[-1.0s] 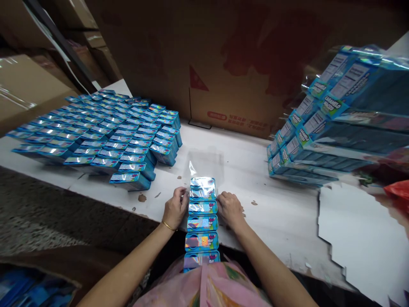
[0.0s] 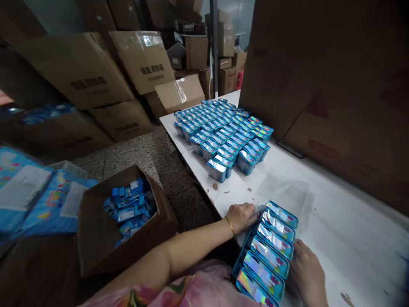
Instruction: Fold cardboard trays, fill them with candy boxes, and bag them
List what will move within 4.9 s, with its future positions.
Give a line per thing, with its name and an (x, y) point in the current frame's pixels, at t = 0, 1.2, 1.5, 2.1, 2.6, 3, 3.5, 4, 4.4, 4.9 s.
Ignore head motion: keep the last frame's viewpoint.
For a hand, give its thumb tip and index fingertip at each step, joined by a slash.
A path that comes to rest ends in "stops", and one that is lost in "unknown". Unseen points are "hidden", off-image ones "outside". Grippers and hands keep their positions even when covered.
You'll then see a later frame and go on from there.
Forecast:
tray of blue candy boxes: (267, 252) (270, 254) (268, 257) (263, 255) (263, 249) (259, 255) (282, 244) (282, 240) (288, 239) (292, 242)
clear plastic bag: (283, 205) (282, 222) (283, 231) (277, 231) (271, 231) (264, 247) (286, 232) (287, 228) (292, 228) (295, 234)
left hand: (258, 214)/(254, 213) (253, 224)/(253, 222) (243, 246)/(246, 244) (239, 245)/(234, 245) (243, 241)/(237, 239) (232, 263)/(228, 263) (254, 239)/(257, 234) (253, 234)/(255, 231) (260, 243)/(268, 239) (256, 261)/(269, 257)
right hand: (288, 252)/(287, 255) (292, 264)/(287, 263) (292, 288)/(288, 291) (280, 285)/(279, 289) (282, 273)/(281, 279) (274, 301)/(271, 304) (299, 276)/(293, 274) (300, 277)/(294, 276) (303, 262)/(300, 265) (304, 292)/(309, 285)

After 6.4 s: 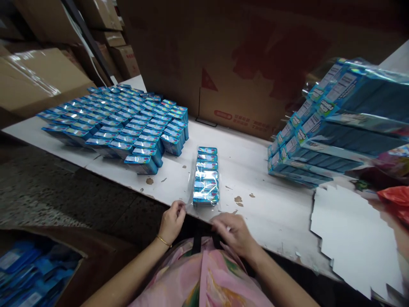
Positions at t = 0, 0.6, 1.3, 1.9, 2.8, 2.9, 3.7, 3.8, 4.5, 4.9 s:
tray of blue candy boxes: (206, 176) (205, 176) (205, 181) (206, 179) (204, 178) (208, 175) (246, 130) (251, 137) stops
clear plastic bag: (206, 176) (205, 176) (205, 180) (206, 178) (204, 176) (208, 173) (246, 129) (252, 136) stops
flat white cardboard blank: (355, 240) (355, 240) (355, 240) (355, 240) (355, 240) (355, 240) (355, 240) (355, 240) (365, 232) (384, 268)
left hand: (186, 208)/(187, 208) (179, 197)/(180, 195) (172, 174)/(177, 178) (180, 189)/(182, 182) (176, 159)/(177, 158) (183, 153)/(184, 152) (238, 118)/(237, 115) (235, 122)/(232, 115) (205, 218)/(206, 211) (200, 234)/(203, 218)
right hand: (218, 215)/(213, 218) (219, 150)/(220, 150) (235, 190)/(233, 190) (235, 192)/(236, 194) (246, 175)/(246, 179) (254, 174)/(253, 177) (273, 130)/(271, 123) (273, 157)/(271, 147) (336, 255)/(334, 246) (338, 274)/(328, 263)

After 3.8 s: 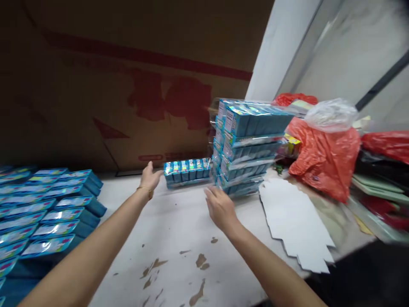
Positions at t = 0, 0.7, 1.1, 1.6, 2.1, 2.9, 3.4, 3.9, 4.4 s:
white and blue cardboard tray blank: hidden hidden (327, 271) (172, 299) (171, 296) outside (143, 305) outside (139, 304)
flat white cardboard blank: (295, 220) (303, 221) (331, 276) outside outside outside stops
left hand: (164, 173)/(159, 165) outside outside outside outside outside outside outside outside
right hand: (215, 197)/(209, 186) (304, 260)/(298, 248) outside/(307, 297) outside outside outside outside/(190, 296) outside outside

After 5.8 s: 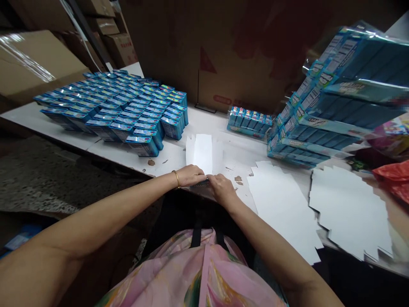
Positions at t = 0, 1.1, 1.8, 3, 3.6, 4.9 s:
white and blue cardboard tray blank: (204, 156) (204, 157) (202, 157) (205, 188) (202, 197) (205, 200)
left hand: (205, 179)/(202, 184) (197, 182)/(204, 172) (199, 183)/(201, 186) (193, 164)/(197, 156) (191, 167)/(199, 165) unknown
right hand: (212, 183)/(207, 179) (212, 176)/(207, 178) (215, 171)/(207, 166) unknown

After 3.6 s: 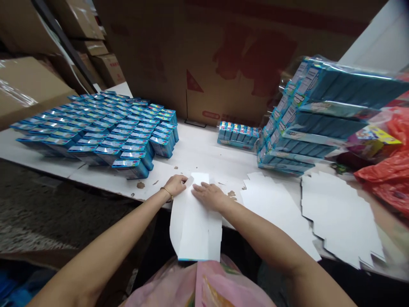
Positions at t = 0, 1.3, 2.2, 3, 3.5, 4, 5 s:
white and blue cardboard tray blank: (197, 219) (200, 222) (197, 224) (196, 226) (196, 227) (205, 188) (207, 185)
right hand: (203, 197)/(194, 194) (216, 186)/(209, 184) (203, 188)/(207, 175) (200, 180)/(202, 187) (199, 193)/(198, 189) (226, 184)/(226, 179) (219, 201)/(218, 198)

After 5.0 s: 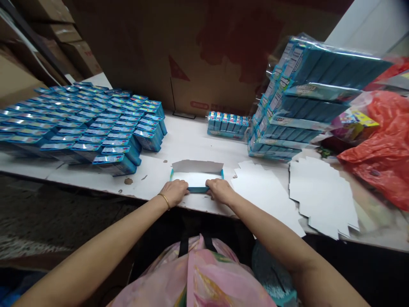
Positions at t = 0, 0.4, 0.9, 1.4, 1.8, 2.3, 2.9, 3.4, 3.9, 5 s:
white and blue cardboard tray blank: (197, 177) (194, 173) (196, 181) (198, 182) (198, 183) (200, 180) (180, 177) (168, 177) stops
bunch of three blue candy boxes: (149, 136) (149, 136) (149, 136) (149, 136) (149, 136) (149, 136) (149, 136) (149, 136) (146, 139) (152, 126)
left hand: (188, 191)/(185, 191) (186, 177)/(184, 171) (183, 174)/(187, 173) (188, 174)/(187, 173) (184, 172)/(188, 173) (184, 174)/(182, 166) (163, 190)/(167, 181) (153, 188)/(153, 176) (148, 164)/(134, 152) (158, 139)/(135, 120)
right hand: (209, 191)/(208, 188) (207, 177)/(206, 165) (212, 172)/(206, 171) (208, 173)/(206, 168) (211, 171)/(209, 171) (223, 159)/(223, 156) (188, 153)/(187, 149) (135, 145)/(141, 128) (146, 146)/(138, 125) (158, 118)/(160, 112)

